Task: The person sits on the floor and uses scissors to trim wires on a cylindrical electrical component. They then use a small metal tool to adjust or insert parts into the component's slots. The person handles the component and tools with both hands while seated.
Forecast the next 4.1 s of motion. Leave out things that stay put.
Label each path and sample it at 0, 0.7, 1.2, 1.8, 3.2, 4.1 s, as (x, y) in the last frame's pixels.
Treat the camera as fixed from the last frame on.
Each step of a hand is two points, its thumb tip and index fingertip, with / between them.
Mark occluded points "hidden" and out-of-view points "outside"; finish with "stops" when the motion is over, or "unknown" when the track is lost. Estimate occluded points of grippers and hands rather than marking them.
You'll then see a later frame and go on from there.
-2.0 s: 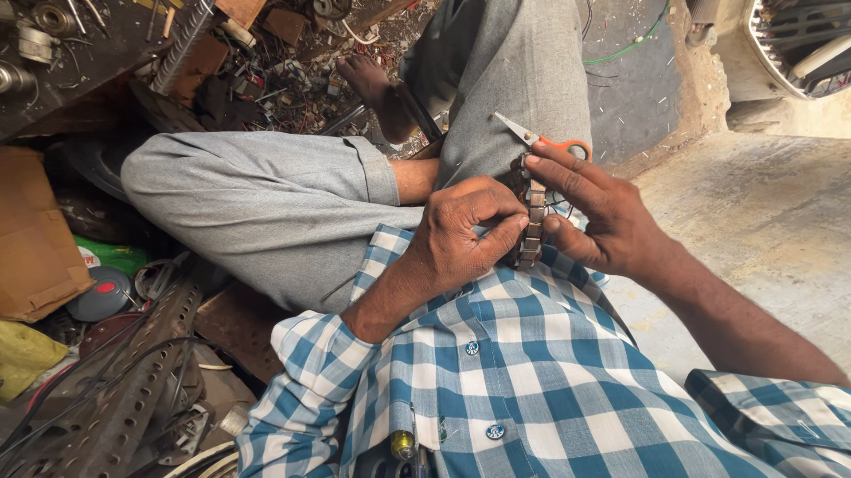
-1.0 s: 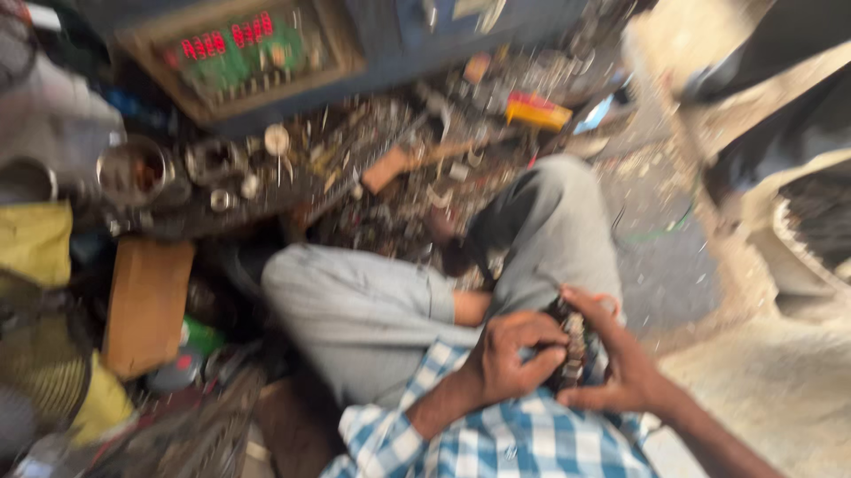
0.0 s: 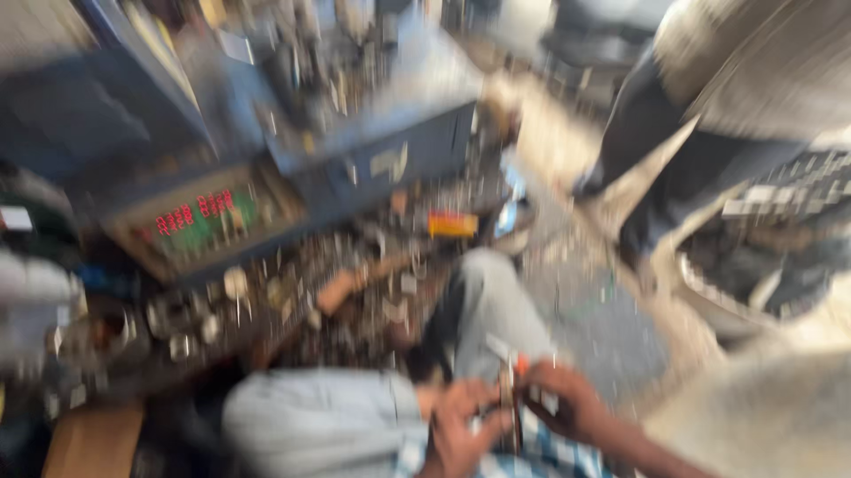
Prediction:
round motor stator with copper windings: (509, 402) (499, 381) (495, 381) (505, 388) (509, 384) (514, 372)
left hand: (504, 425)/(495, 398) (503, 400)/(492, 369) (497, 397)/(480, 358) (498, 379)/(497, 370) (372, 385)/(369, 377) (509, 372)/(506, 362)
right hand: (524, 401)/(518, 389) (514, 379)/(517, 372) (524, 363)/(524, 358) (529, 379)/(528, 376) (529, 455)/(508, 329) (515, 444)/(499, 328)

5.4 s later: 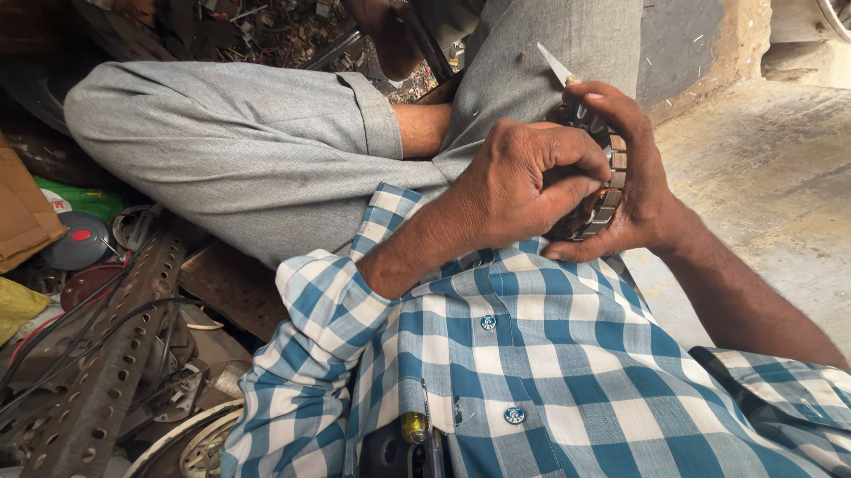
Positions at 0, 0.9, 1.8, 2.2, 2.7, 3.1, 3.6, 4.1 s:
left hand: (586, 182)/(595, 177) (565, 177)/(575, 166) (560, 173)/(569, 167) (564, 175)/(573, 166) (569, 184)/(577, 176) (572, 180)/(570, 173) (582, 179)/(577, 175) (574, 180)/(570, 170)
right hand: (553, 261)/(592, 97) (545, 253)/(584, 96) (536, 246)/(580, 97) (534, 251)/(576, 101) (534, 251)/(573, 107) (536, 253)/(576, 104) stops

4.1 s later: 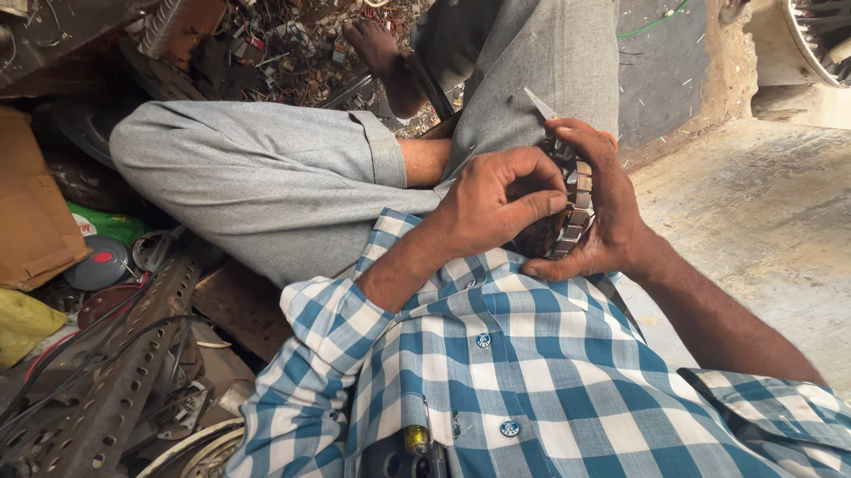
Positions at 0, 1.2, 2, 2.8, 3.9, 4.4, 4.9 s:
round motor stator with copper windings: (565, 202) (557, 205) (545, 211) (626, 174) (585, 172) (594, 192) (560, 228)
thin yellowish insulation strip: hidden hidden hidden outside outside outside (414, 48)
left hand: (558, 202)/(555, 193) (547, 218)/(549, 206) (520, 190)/(523, 179) (121, 16)/(126, 14) outside outside (365, 83)/(361, 64)
right hand: (527, 271)/(562, 133) (578, 223)/(553, 144) (573, 273)/(552, 149) (617, 175)/(618, 33) outside (584, 199)/(555, 93) (579, 218)/(572, 153)

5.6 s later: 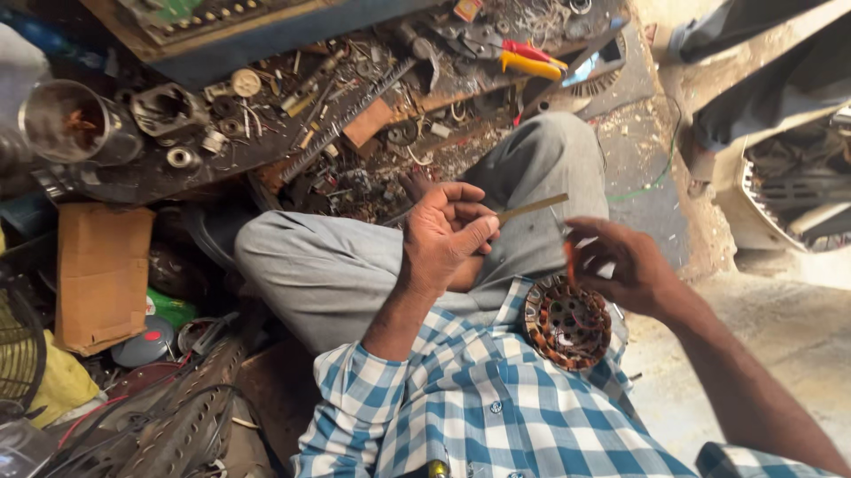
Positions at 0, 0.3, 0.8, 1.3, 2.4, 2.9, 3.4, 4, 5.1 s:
round motor stator with copper windings: (568, 323) (568, 323) (568, 323) (568, 323) (572, 292) (577, 291) (597, 293) (588, 292) (585, 296)
orange-handled scissors: (570, 260) (522, 276) (462, 155) hidden (592, 205) stops
thin yellowish insulation strip: (529, 207) (526, 208) (455, 91) hidden hidden hidden hidden (588, 280) hidden
left hand: (492, 221)/(480, 193) (487, 222)/(474, 195) (417, 109)/(402, 86) (394, 178)/(391, 164) (520, 267)/(520, 260) (546, 274)/(547, 265) (561, 316)/(571, 304) (574, 287)/(580, 279) (582, 289)/(579, 283)
right hand: (578, 282)/(566, 225) (525, 296)/(510, 245) (474, 182)/(456, 142) (551, 157)/(549, 129) (565, 343)/(580, 243) (559, 331)/(596, 237) (576, 328)/(621, 246) (567, 326)/(606, 239) (560, 329)/(597, 243)

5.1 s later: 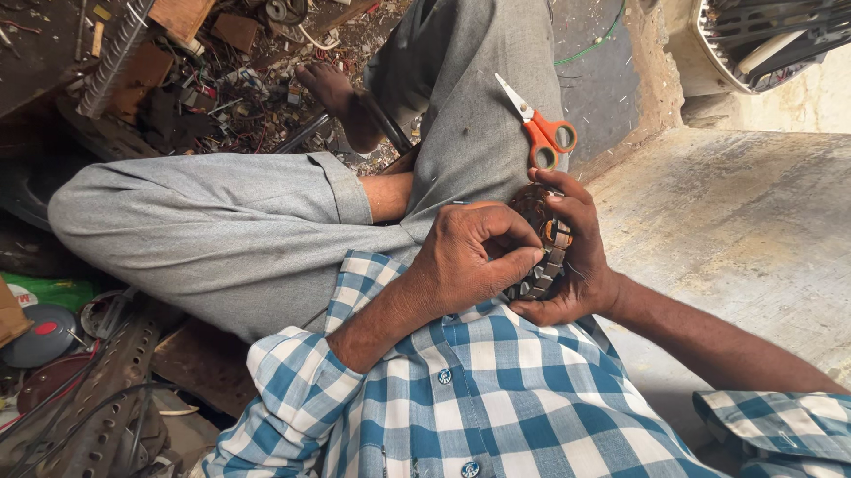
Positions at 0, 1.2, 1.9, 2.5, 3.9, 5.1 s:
left hand: (535, 256)/(531, 247) (524, 253)/(527, 241) (526, 247)/(528, 237) (519, 249)/(519, 239) (511, 255)/(507, 250) (510, 258)/(509, 250)
right hand: (513, 302)/(549, 199) (514, 311)/(539, 202) (516, 309)/(535, 199) (516, 313)/(532, 201) (542, 262)/(526, 220) (537, 265)/(521, 218)

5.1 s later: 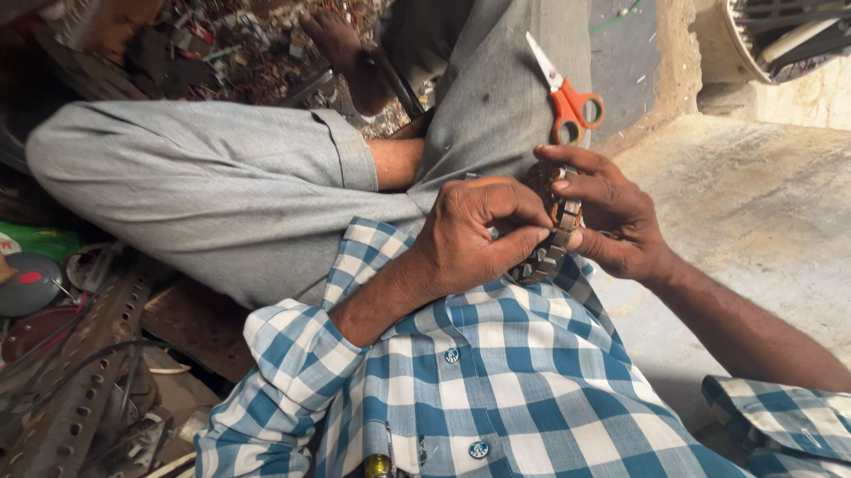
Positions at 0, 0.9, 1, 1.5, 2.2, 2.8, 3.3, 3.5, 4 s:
round motor stator with copper windings: (551, 223) (541, 241) (544, 241) (540, 225) (549, 215) (557, 226) (559, 218) (558, 213) (555, 211)
left hand: (542, 235)/(541, 226) (515, 232)/(516, 222) (506, 228)/(505, 223) (506, 225)/(503, 216) (509, 210)/(507, 200) (540, 233)/(541, 222) (546, 218)/(543, 211) stops
right hand: (568, 244)/(557, 192) (556, 253)/(541, 205) (558, 256)/(543, 209) (552, 244)/(536, 202) (562, 231)/(544, 188) (577, 240)/(563, 187) (575, 227)/(562, 179) (572, 225)/(559, 177) (568, 225)/(559, 176)

